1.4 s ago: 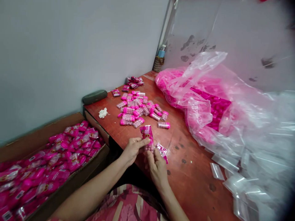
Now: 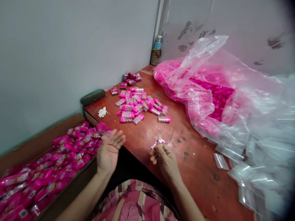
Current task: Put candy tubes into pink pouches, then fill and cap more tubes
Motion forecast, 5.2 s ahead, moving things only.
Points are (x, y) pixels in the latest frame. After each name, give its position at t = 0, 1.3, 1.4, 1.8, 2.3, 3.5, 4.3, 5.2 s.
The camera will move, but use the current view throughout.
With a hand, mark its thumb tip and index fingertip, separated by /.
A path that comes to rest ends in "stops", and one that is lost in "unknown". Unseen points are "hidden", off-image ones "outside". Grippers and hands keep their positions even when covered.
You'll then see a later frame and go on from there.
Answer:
pink printed pouch: hidden (162, 145) (160, 145) (154, 143) (149, 141) (149, 136) (146, 132) (150, 130)
pink-capped candy tube: (164, 119) (164, 119) (164, 119) (164, 119) (164, 119) (166, 118) (155, 144) (155, 144)
left hand: (107, 136)/(118, 132) (156, 143)/(158, 147) (155, 141)/(158, 146) (153, 139)/(155, 144) (149, 138)/(148, 141) (151, 136)/(149, 138) (144, 130)/(144, 132) (155, 134)/(154, 137)
right hand: (157, 145)/(156, 151) (164, 141)/(169, 137) (162, 141)/(167, 137) (162, 140)/(165, 136) (168, 124)/(167, 123) (163, 118)/(168, 118) (155, 150)/(155, 146) (155, 149)/(156, 145)

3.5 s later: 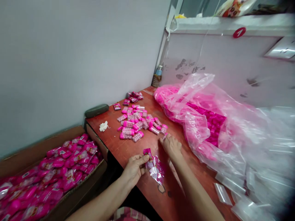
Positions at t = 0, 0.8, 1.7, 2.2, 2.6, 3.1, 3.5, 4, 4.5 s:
pink printed pouch: (147, 156) (144, 152) (148, 150) (156, 155) (153, 159) hidden hidden hidden hidden
pink-capped candy tube: (164, 138) (153, 166) (153, 166) (157, 170) (157, 170) hidden hidden hidden hidden
pink printed pouch: hidden hidden hidden hidden hidden hidden (154, 164) (147, 165) hidden
left hand: (149, 156)/(147, 159) (142, 149)/(143, 151) (154, 154)/(152, 158) (159, 162)/(159, 168) (157, 166)/(157, 174) (152, 170)/(152, 157) (153, 165)/(157, 161) (147, 161)/(150, 165) unknown
right hand: (162, 138)/(166, 138) (152, 173)/(153, 168) (153, 172)/(153, 167) (155, 172)/(157, 168) (156, 171)/(160, 171) (171, 170)/(170, 172) (163, 165)/(163, 162) (150, 156)/(152, 153) (132, 135)/(140, 135)

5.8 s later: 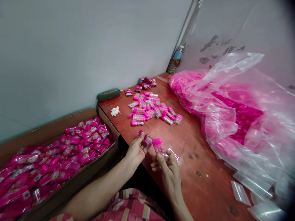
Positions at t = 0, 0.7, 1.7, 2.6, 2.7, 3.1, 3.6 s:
pink printed pouch: (145, 138) (151, 137) (155, 141) hidden hidden hidden hidden
left hand: (143, 134)/(143, 135) (155, 138)/(153, 139) (163, 149)/(161, 155) (123, 136)/(131, 131) (151, 148)/(151, 139) (168, 157)/(172, 154) (154, 141)/(157, 131)
right hand: (159, 154)/(161, 151) (155, 154)/(154, 154) (155, 156)/(154, 161) (182, 154)/(179, 157) (189, 157)/(185, 159) (188, 163)/(184, 167) (183, 163)/(180, 167)

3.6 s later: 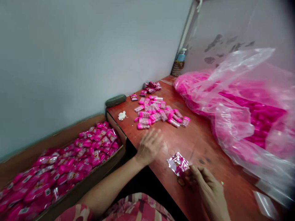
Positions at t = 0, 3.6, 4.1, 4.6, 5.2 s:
pink printed pouch: hidden hidden hidden (115, 175) (127, 158)

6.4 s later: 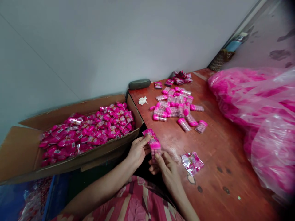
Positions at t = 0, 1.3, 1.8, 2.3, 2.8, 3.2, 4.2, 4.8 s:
pink printed pouch: (151, 138) (156, 143) hidden hidden hidden hidden hidden hidden
pink printed pouch: hidden hidden hidden (199, 160) (190, 151) (186, 150) (169, 142) (163, 139)
stack of flat pink pouches: (192, 163) (192, 163) (192, 163) (192, 163) (192, 163) (192, 163) (188, 154) (189, 151)
left hand: (150, 136)/(151, 138) (161, 150)/(162, 155) (171, 148)/(170, 138) (191, 159)/(195, 153) (190, 151)/(190, 155) (188, 151)/(185, 152) (170, 140)/(171, 146) (165, 136)/(162, 139)
right hand: (157, 154)/(154, 155) (161, 154)/(162, 152) (197, 166)/(194, 168) (211, 172)/(210, 167) (197, 154)/(202, 148) (199, 156)/(200, 151) (185, 151)/(187, 148) (202, 124)/(209, 126)

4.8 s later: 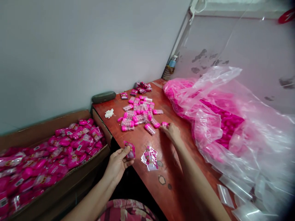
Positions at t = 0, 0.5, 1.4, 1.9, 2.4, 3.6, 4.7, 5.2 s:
pink printed pouch: (130, 151) (132, 148) (139, 144) (140, 146) (135, 147) hidden hidden hidden
pink-capped candy tube: (165, 126) (164, 143) (144, 158) (144, 159) (141, 159) hidden hidden hidden
pink printed pouch: hidden hidden hidden hidden hidden (150, 162) (133, 153) (128, 146)
pink-capped candy tube: (155, 123) (155, 123) (155, 123) (155, 123) (155, 123) (155, 123) (154, 122) (161, 135)
left hand: (131, 148)/(129, 151) (131, 142)/(132, 145) (142, 149)/(141, 156) (144, 156)/(143, 164) (139, 153)/(140, 161) (152, 163)/(154, 154) (134, 149)/(132, 154) (127, 140)/(128, 143)
right hand: (162, 126)/(168, 126) (160, 145)/(159, 149) (140, 160)/(139, 165) (141, 163)/(141, 169) (144, 166)/(144, 162) (166, 165)/(164, 167) (157, 124)/(150, 121) (160, 140)/(163, 140)

